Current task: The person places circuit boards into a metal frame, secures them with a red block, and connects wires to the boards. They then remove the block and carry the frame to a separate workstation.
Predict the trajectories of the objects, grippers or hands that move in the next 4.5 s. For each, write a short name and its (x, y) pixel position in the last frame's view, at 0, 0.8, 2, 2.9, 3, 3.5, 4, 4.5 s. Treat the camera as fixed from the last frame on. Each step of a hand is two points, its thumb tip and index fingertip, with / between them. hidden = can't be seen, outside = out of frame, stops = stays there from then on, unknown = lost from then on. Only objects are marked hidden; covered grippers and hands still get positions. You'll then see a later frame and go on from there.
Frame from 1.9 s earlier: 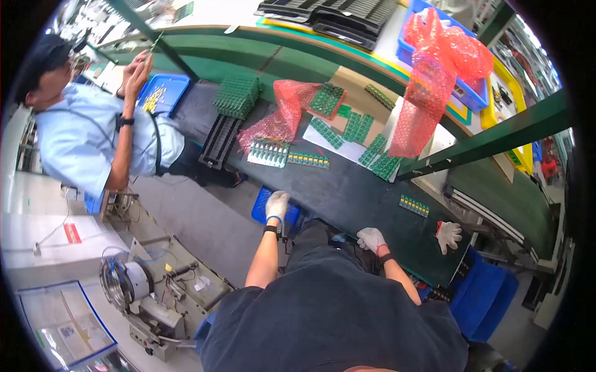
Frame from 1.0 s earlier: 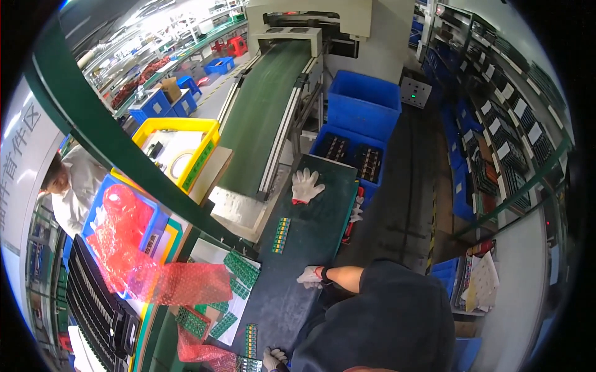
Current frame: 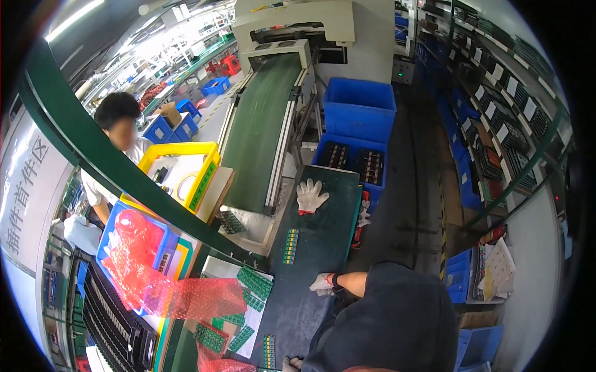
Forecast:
left hand: (289, 355)/(295, 356) (286, 354)/(296, 352) (298, 356)/(298, 360) (291, 351)/(299, 350) (294, 348)/(300, 347) (289, 360)/(295, 362) (278, 367)/(289, 370) outside
right hand: (309, 290)/(320, 295) (308, 289)/(317, 295) (311, 296)/(320, 300) (283, 288)/(288, 290) (277, 293)/(284, 293) (293, 316)/(302, 308) (321, 287)/(327, 288) (314, 291)/(321, 294)

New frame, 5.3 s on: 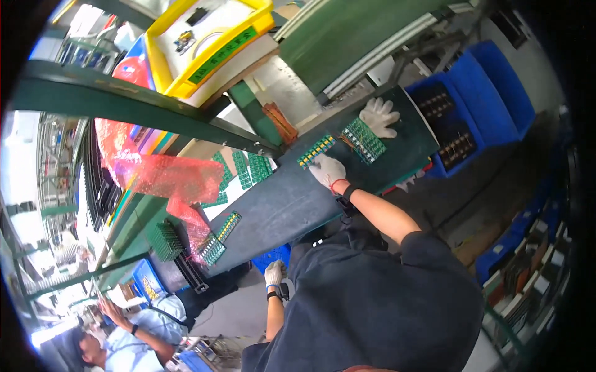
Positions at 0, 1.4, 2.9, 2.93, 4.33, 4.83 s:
reddish-brown block: (279, 123) (304, 154) (335, 185) stops
metal frame: hidden hidden (299, 112) (300, 112) (286, 209) (285, 212)
left hand: (278, 259)/(283, 264) (306, 263)/(309, 265) (304, 270)/(310, 271) (306, 271)/(312, 272) (182, 261)/(178, 259) (173, 245)/(173, 244)
right hand: (309, 170)/(317, 166) (323, 166)/(329, 154) (309, 138)/(308, 130) (309, 137)/(308, 130) (321, 222)/(317, 217) (327, 218)/(324, 207)

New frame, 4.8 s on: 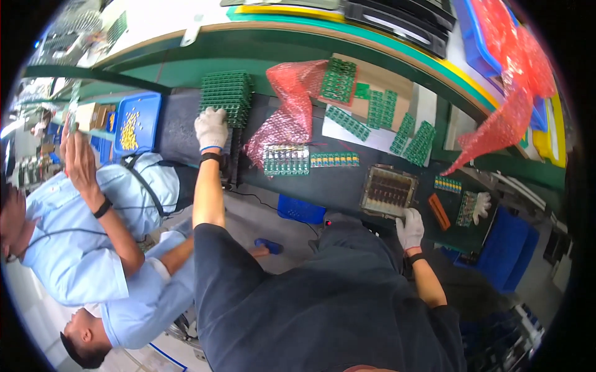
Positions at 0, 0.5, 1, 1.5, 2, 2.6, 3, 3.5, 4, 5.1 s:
large green circuit board panel: (224, 114) (220, 118) (322, 181) (380, 194) stops
left hand: (219, 118)/(219, 116) (199, 125)/(199, 123) (293, 185)/(293, 184) (363, 209)/(364, 208) (364, 201)/(365, 201) (365, 205)/(360, 209) (364, 208)/(356, 213) (368, 205)/(363, 200) (371, 201)/(366, 191) (349, 197)/(346, 193)
right hand: (397, 219)/(403, 210) (405, 220)/(410, 215) (385, 198)/(383, 186) (384, 185)/(380, 179) (380, 180)/(377, 175) (379, 181)/(378, 174) (378, 184)/(378, 178) (380, 194)/(379, 186) (383, 212)/(384, 196) (358, 147)/(363, 138)

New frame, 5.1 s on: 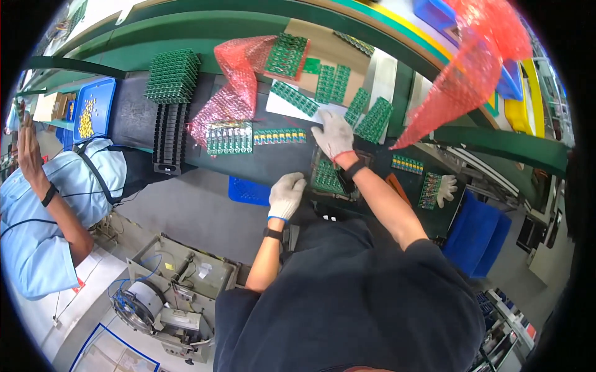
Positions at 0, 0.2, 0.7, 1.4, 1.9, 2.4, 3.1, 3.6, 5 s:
narrow green circuit board strip: (294, 99) (288, 94) (293, 95) (294, 102) (338, 163) (344, 166) (339, 159) stops
left hand: (302, 180)/(300, 175) (275, 180)/(273, 176) (262, 175)/(263, 172) (270, 171)/(271, 169) (307, 161)/(309, 161) (320, 165)/(321, 167) (315, 165)/(313, 164) (322, 175)/(323, 168) (321, 170)/(323, 157)
right hand: (315, 126)/(321, 118) (303, 108)/(309, 97) (309, 110)/(314, 99) (309, 110)/(312, 104) (349, 165)/(344, 158) (349, 177)/(349, 158) (343, 172)/(346, 157) (344, 168)/(348, 156) (351, 175)/(357, 161)

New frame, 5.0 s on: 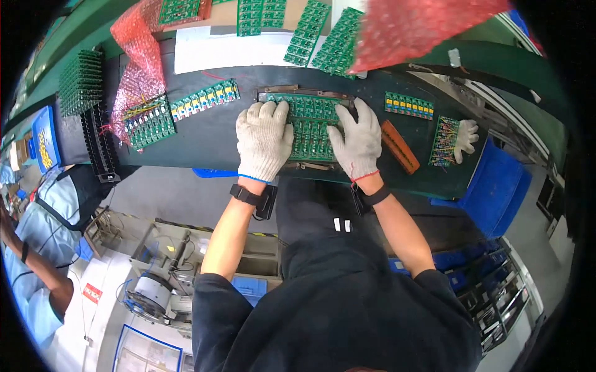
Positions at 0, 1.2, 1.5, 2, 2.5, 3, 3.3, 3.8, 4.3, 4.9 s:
metal frame: (305, 127) (305, 127) (305, 127) (301, 127) (301, 128) (304, 126) (302, 126) (301, 125) (304, 119) (381, 167)
large green circuit board panel: (308, 140) (308, 140) (308, 140) (300, 137) (301, 138) (304, 137) (302, 137) (300, 136) (303, 132) (376, 179)
narrow green circuit board strip: (305, 107) (305, 107) (305, 107) (305, 104) (305, 105) (308, 104) (306, 105) (303, 103) (305, 101) (380, 145)
left hand: (286, 127)/(285, 108) (279, 134)/(277, 118) (277, 138)/(275, 124) (257, 150)/(252, 135) (273, 154)/(268, 134) (272, 158)/(270, 142) (266, 153)/(265, 138) (262, 149)/(263, 135) (252, 126)/(247, 122) (312, 172)/(309, 171)
right hand: (333, 128)/(340, 107) (337, 135)/(339, 118) (336, 141)/(335, 124) (342, 149)/(347, 133) (334, 152)/(339, 135) (339, 158)/(342, 143) (336, 158)/(340, 147) (335, 155)/(338, 143) (347, 139)/(354, 132) (403, 177)/(407, 174)

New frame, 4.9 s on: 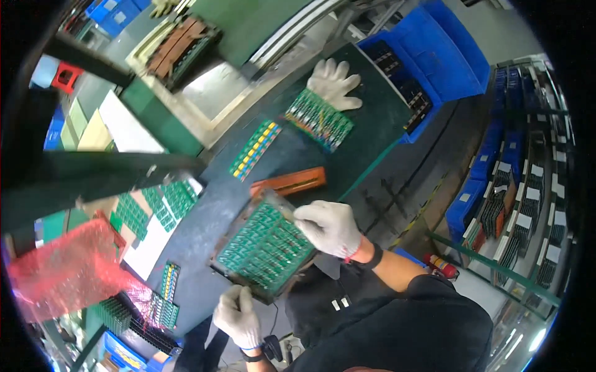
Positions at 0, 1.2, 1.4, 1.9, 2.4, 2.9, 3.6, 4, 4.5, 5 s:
metal frame: (266, 246) (385, 120) (398, 132) stops
large green circuit board panel: (276, 254) (391, 127) (403, 139) stops
narrow green circuit board strip: (249, 234) (376, 107) (388, 116) stops
circuit board strip with yellow components: (255, 150) (255, 150) (255, 150) (251, 149) (247, 190) (167, 286) (157, 315) stops
circuit board panel with colored wires: (319, 120) (319, 120) (319, 120) (306, 118) (327, 111) (336, 117) (230, 270) (193, 330) (186, 332) (178, 307)
left hand: (243, 287)/(240, 289) (366, 153)/(356, 149) (272, 179)/(251, 172) (249, 165)/(231, 161) (250, 200)/(230, 194) (177, 287)/(166, 285) (197, 305)/(177, 298) (221, 329)/(193, 322) (194, 329)/(187, 321) (176, 314)/(177, 306)
right hand: (301, 219)/(300, 215) (407, 106)/(405, 100) (391, 116)/(387, 101) (309, 146)/(308, 133) (324, 117)/(324, 113) (342, 106)/(340, 106) (234, 260)/(229, 254) (185, 317)/(183, 312) (186, 333)/(183, 321) (190, 298)/(191, 290)

